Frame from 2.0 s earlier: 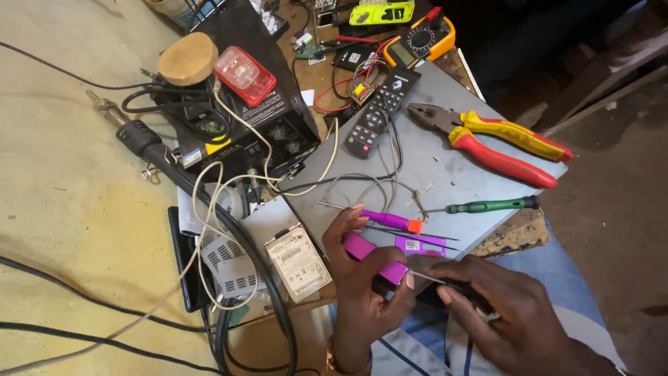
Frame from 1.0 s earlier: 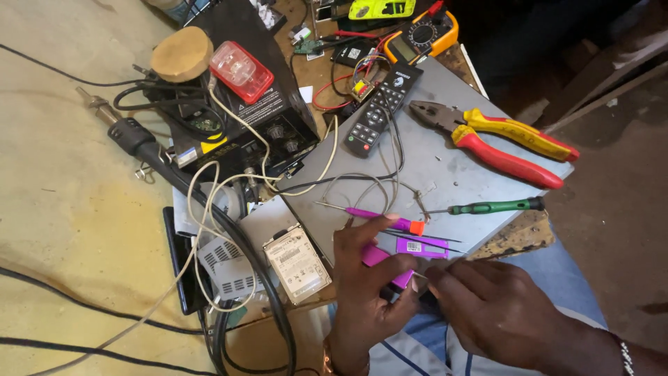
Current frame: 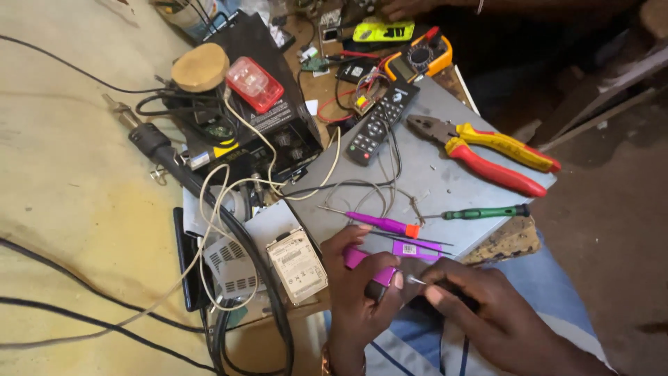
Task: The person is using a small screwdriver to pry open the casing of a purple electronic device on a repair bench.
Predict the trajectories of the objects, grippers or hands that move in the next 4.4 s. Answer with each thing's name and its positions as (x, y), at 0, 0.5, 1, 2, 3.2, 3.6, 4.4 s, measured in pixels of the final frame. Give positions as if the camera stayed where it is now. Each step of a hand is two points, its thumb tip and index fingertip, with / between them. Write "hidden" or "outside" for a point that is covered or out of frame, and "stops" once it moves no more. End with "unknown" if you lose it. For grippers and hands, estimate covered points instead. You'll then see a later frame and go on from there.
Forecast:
purple electronic device: (371, 266) (396, 271) (378, 267) (377, 256) (390, 262) (385, 265) (390, 268)
small black screwdriver: (444, 289) (462, 282) (475, 199) (443, 277) (450, 282) (442, 285) (446, 288)
left hand: (395, 274)/(399, 262) (390, 283)/(384, 251) (358, 277)/(366, 248) (394, 286)/(377, 234) (394, 289)/(381, 245) (386, 294)/(375, 251) (398, 296)/(379, 254)
right hand: (429, 288)/(421, 301) (456, 291)/(430, 268) (479, 223)/(448, 175) (437, 285)/(417, 240) (434, 284)/(418, 246) (428, 292)/(412, 254) (430, 293)/(414, 254)

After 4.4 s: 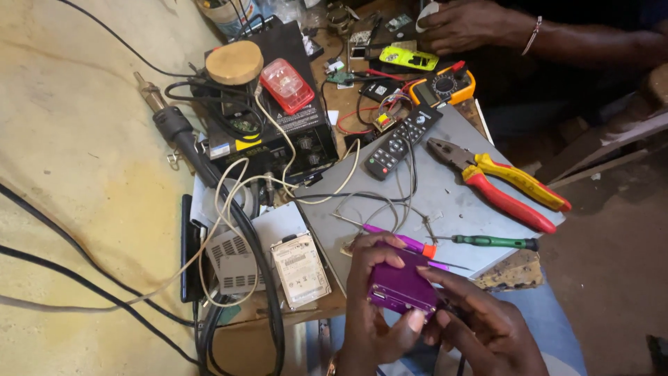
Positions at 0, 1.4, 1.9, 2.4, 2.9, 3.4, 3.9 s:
purple electronic device: (403, 281) (404, 281) (400, 280) (394, 282) (379, 277) (419, 277) (386, 295)
small black screwdriver: (452, 308) (452, 307) (448, 309) (447, 314) (476, 280) hidden hidden
left hand: (418, 308)/(400, 264) (420, 308)/(398, 261) (419, 307)/(396, 261) (427, 316)/(386, 249) (359, 303)/(368, 249) (384, 282)/(395, 238) (393, 285)/(380, 265)
right hand: (437, 312)/(422, 271) (436, 308)/(418, 265) (434, 310)/(418, 267) (434, 315)/(422, 260) (468, 286)/(454, 263) (436, 305)/(440, 268) (415, 343)/(389, 270)

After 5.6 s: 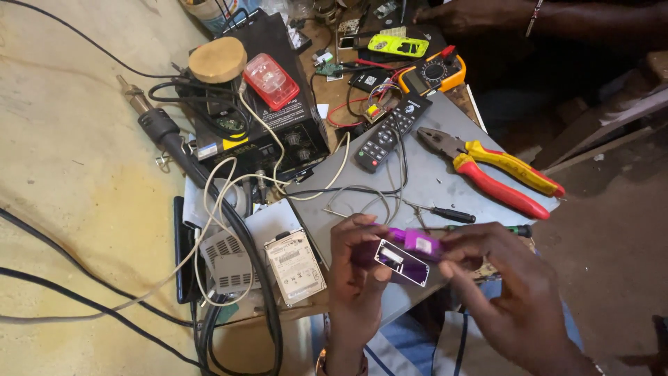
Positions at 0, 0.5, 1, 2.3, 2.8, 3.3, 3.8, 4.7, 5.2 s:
purple electronic device: (390, 260) (384, 261) (382, 281) (385, 290) (392, 294) (386, 290) (385, 287) (384, 286) (392, 275)
purple end plate with sticker: (422, 244) (417, 269) (448, 279) (402, 300) (411, 303) (405, 300) (397, 301) (393, 300) (403, 284)
left hand: (382, 273)/(379, 235) (386, 280)/(381, 241) (356, 271)/(382, 254) (369, 275)/(389, 264) (378, 276)/(394, 265) (386, 282)/(390, 267) (398, 296)/(388, 261) (393, 291)/(387, 260) (405, 290)/(402, 251)
right hand: (443, 266)/(444, 259) (426, 288)/(426, 243) (450, 287)/(442, 274) (404, 302)/(402, 266) (410, 300)/(399, 269) (404, 325)/(402, 269) (398, 336)/(395, 269) (406, 330)/(395, 269) (411, 295)/(397, 258)

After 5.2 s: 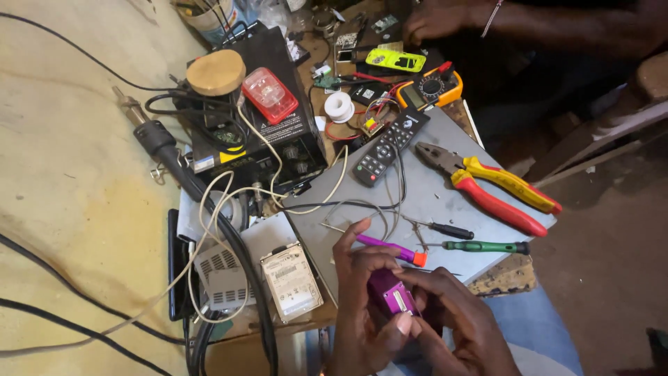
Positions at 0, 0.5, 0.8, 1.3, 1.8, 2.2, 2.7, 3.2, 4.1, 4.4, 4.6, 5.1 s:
purple electronic device: (390, 294) (368, 298) (378, 302) (391, 316) (405, 318) (391, 319) (386, 308) (390, 300) (372, 298) (378, 297) (379, 297) (367, 295)
purple end plate with sticker: (401, 303) (370, 300) (380, 304) (396, 320) (414, 325) (398, 325) (397, 317) (405, 308) (381, 309) (387, 307) (388, 308) (370, 298)
left hand: (404, 312)/(400, 270) (369, 308)/(374, 265) (383, 308)/(379, 268) (397, 326)/(392, 261) (417, 350)/(414, 273) (401, 339)/(402, 276) (406, 329)/(395, 281) (416, 319)/(387, 277) (390, 321)/(377, 273) (395, 322)/(381, 273) (395, 322)/(383, 273) (377, 308)/(366, 263)
right hand: (409, 313)/(394, 274) outside/(417, 357) outside/(425, 317) outside/(375, 272) (413, 364)/(391, 287) (415, 337)/(378, 287) (415, 318)/(409, 277) (389, 319)/(404, 284) (399, 324)/(387, 290) (403, 312)/(382, 295) (400, 313)/(383, 295) (490, 262)/(485, 244)

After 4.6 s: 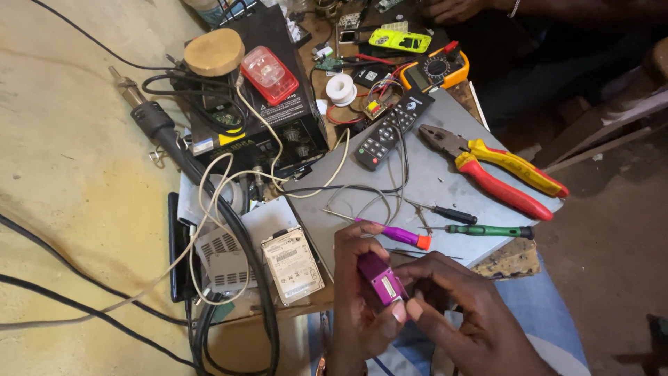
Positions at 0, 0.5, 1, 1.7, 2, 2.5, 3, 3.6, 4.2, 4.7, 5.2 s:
purple electronic device: (382, 280) (370, 277) (375, 278) (373, 274) (365, 274) (351, 271) (348, 269) (387, 268) (383, 267) (380, 266) (377, 266)
small black screwdriver: (447, 212) (447, 212) (447, 210) (513, 174) (463, 187) (453, 178) (480, 191) (450, 275) (438, 276) (420, 279) (416, 289)
purple end plate with sticker: (391, 290) (373, 280) (378, 281) (376, 277) (366, 276) (351, 272) (349, 271) (412, 269) (409, 271) hidden hidden
left hand: (398, 303)/(387, 255) (380, 289)/(369, 246) (387, 287)/(372, 246) (383, 284)/(371, 243) (376, 280)/(362, 243) (364, 274)/(347, 242) (365, 274)/(340, 242) (419, 284)/(390, 241) (417, 283)/(391, 242) (413, 286)/(393, 239) (415, 291)/(391, 240)
right hand: (404, 296)/(386, 278) (495, 247)/(491, 228) (451, 220)/(448, 210) (493, 191)/(502, 186) (458, 189)/(450, 184) (450, 181)/(456, 183) (466, 191)/(467, 197) (414, 273)/(423, 266) (403, 277)/(413, 266) stops

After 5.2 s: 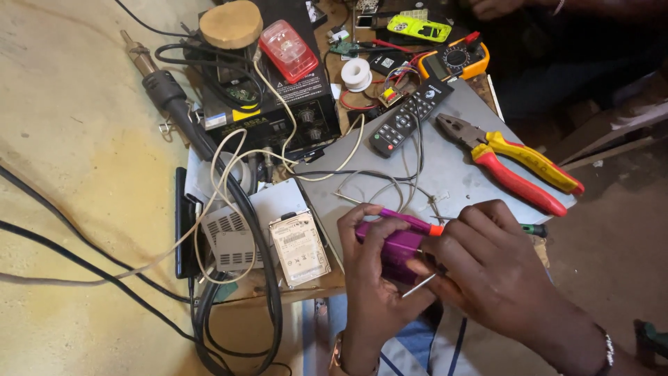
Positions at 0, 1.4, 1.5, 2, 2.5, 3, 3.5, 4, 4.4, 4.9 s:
purple electronic device: (395, 251) (396, 249) (396, 249) (396, 251) (394, 254) (398, 256) (354, 255) (332, 261) (346, 256) (369, 249)
small black screwdriver: (434, 275) (464, 255) (464, 255) (470, 259) (467, 258) (475, 261) (590, 213) (449, 285) (448, 294) (538, 269)
purple end plate with sticker: hidden (418, 253) (418, 253) (420, 253) (419, 255) (424, 259) (356, 257) (332, 264) (346, 258) (372, 251)
green screwdriver: (529, 229) (529, 229) (529, 229) (529, 229) (529, 229) (529, 229) (529, 229) (529, 229) (529, 229) (513, 223)
thin black tweezers: (433, 242) (433, 242) (433, 242) (433, 242) (433, 242) (433, 242) (433, 242) (403, 246) stops
left hand: (433, 276)/(410, 225) (425, 267)/(405, 226) (425, 264)/(405, 225) (424, 267)/(405, 225) (423, 269)/(403, 228) (425, 276)/(413, 229) (369, 261)/(347, 228) (345, 262)/(322, 237) (359, 257)/(329, 229) (382, 251)/(345, 224)
right hand: (421, 260)/(430, 250) (467, 267)/(453, 238) (468, 265)/(450, 237) (465, 277)/(462, 252) (472, 282)/(462, 237) (478, 277)/(471, 255) (601, 225)/(588, 174) (423, 263)/(441, 260) (430, 277)/(425, 259) (511, 246)/(515, 228)

